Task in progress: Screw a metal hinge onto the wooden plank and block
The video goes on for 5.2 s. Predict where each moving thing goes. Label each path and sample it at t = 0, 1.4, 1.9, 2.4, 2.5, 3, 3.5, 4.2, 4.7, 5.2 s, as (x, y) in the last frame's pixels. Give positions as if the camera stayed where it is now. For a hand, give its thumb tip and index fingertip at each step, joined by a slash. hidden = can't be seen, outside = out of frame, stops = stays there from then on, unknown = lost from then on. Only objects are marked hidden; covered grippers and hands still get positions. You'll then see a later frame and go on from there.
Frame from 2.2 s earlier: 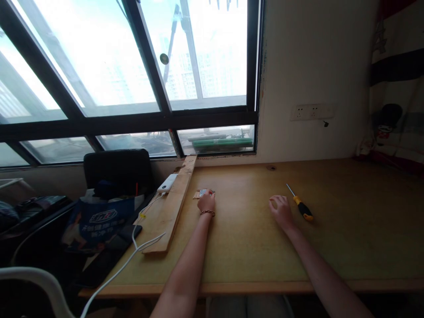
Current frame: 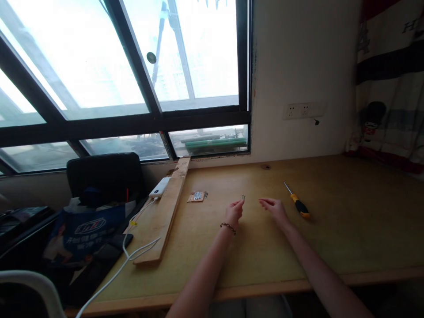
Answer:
small dark screws: (243, 198) (280, 200) hidden hidden hidden hidden hidden hidden hidden (283, 201)
small dark screws: (206, 193) (206, 193) (206, 193) (206, 193) (206, 193) (206, 193) (206, 193) (212, 196) (214, 198) (236, 196)
left hand: (245, 200)/(243, 205) (233, 202)/(233, 203) (229, 202)/(228, 203) (223, 202)/(223, 203) (223, 202)/(223, 203) (219, 201)/(219, 203) (208, 198)/(206, 197) (211, 198)/(208, 197) (214, 200)/(212, 202) (236, 199)/(235, 204)
right hand: (262, 201)/(260, 199) (280, 200)/(282, 201) (284, 198)/(284, 200) (286, 197)/(285, 194) (285, 196)/(284, 193) (284, 198)/(283, 198) (285, 197)/(282, 196) (275, 197)/(274, 195) (271, 198)/(269, 198) (252, 203)/(251, 202)

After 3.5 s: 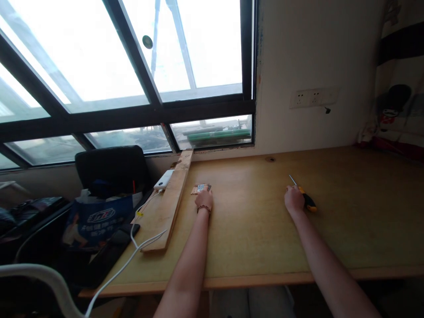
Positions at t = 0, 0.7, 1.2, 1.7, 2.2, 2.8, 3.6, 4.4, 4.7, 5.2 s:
small dark screws: (210, 187) (215, 189) (217, 190) (239, 189) (253, 201) (282, 192) hidden hidden hidden hidden
left hand: (211, 190)/(209, 189) (214, 190)/(211, 189) (217, 192)/(215, 194) (239, 191)/(238, 196) (254, 205)/(253, 205) (253, 208)/(251, 206) stops
right hand: (290, 190)/(286, 188) (280, 190)/(278, 188) (275, 191)/(273, 190) (256, 196)/(254, 195) (253, 199)/(252, 198) (282, 191)/(283, 192) (282, 190)/(282, 192) (285, 191)/(287, 193) (286, 192)/(286, 194) (289, 193)/(286, 194)

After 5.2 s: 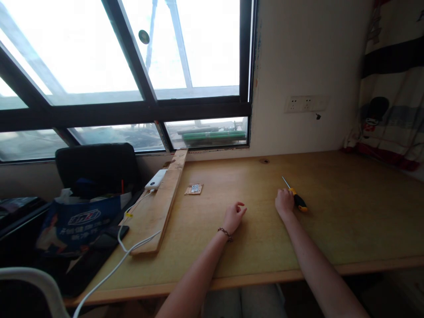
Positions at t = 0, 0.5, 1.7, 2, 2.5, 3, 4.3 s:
long wooden plank: (164, 201) (164, 201) (176, 201) (221, 196) (238, 192) (238, 196) (240, 198)
left hand: (246, 208)/(245, 207) (227, 200)/(226, 198) (172, 211)/(175, 217) (213, 209)/(215, 211) (235, 216)/(233, 205) (235, 216)/(235, 205) (233, 215)/(232, 202)
right hand: (282, 194)/(279, 195) (279, 193)/(277, 191) (181, 221)/(187, 214) (223, 213)/(225, 203) (244, 204)/(241, 198) (243, 205)/(241, 200) (249, 204)/(251, 198)

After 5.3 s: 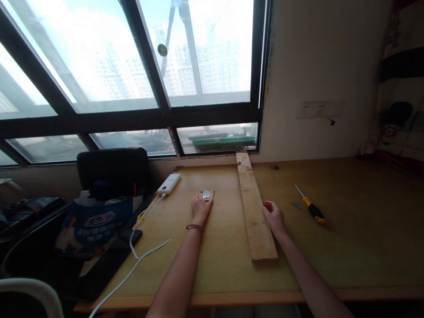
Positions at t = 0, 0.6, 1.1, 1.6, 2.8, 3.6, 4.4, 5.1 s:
small wooden block: hidden (206, 195) (207, 196) (239, 199) (249, 208) (244, 204) (234, 186) (234, 182)
metal hinge: hidden (209, 194) (209, 195) (240, 198) (257, 209) (268, 204) (254, 180) (245, 184)
right hand: (263, 206)/(264, 203) (262, 207)/(268, 201) (265, 207)/(271, 202) (266, 201)/(264, 200) (259, 212)/(257, 202) (267, 204)/(268, 201) (249, 180)/(252, 177) (244, 186)/(246, 186)

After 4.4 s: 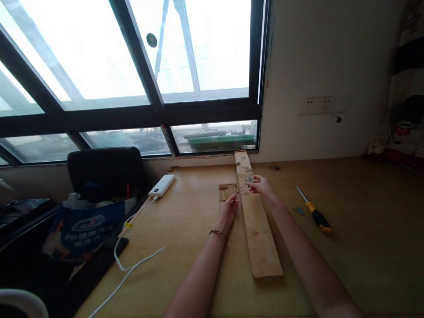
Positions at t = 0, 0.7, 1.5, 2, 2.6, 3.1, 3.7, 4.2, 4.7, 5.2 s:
metal hinge: (251, 184) (242, 188) (239, 189) stops
right hand: (247, 183)/(250, 180) (242, 189)/(244, 189) (241, 189)/(242, 187) (241, 188)/(243, 183) (297, 206)/(297, 208) (286, 203)/(286, 204) (240, 183)/(241, 183) stops

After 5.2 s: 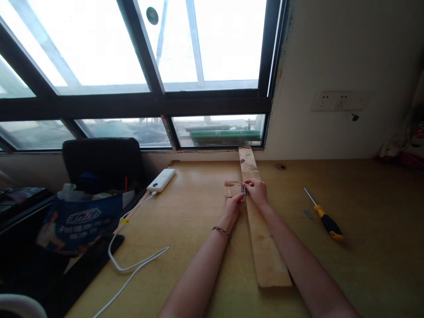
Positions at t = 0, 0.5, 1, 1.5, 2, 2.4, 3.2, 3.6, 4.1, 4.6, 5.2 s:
left hand: (244, 193)/(242, 190) (245, 194)/(243, 190) (245, 194)/(243, 189) (245, 194)/(242, 195) (245, 194)/(242, 194) (245, 194)/(241, 193) (244, 194)/(241, 193) (244, 194)/(242, 193) (243, 194)/(241, 193) (242, 193)/(239, 194) (230, 195)/(227, 193)
right hand: (244, 183)/(243, 183) (243, 184)/(243, 185) (241, 186)/(243, 186) (285, 184)/(284, 185) (308, 211)/(308, 212) (309, 211)/(309, 212) (249, 180)/(250, 179) (247, 183)/(246, 182) (245, 185)/(247, 184) (242, 197)/(242, 175) (241, 198)/(241, 177)

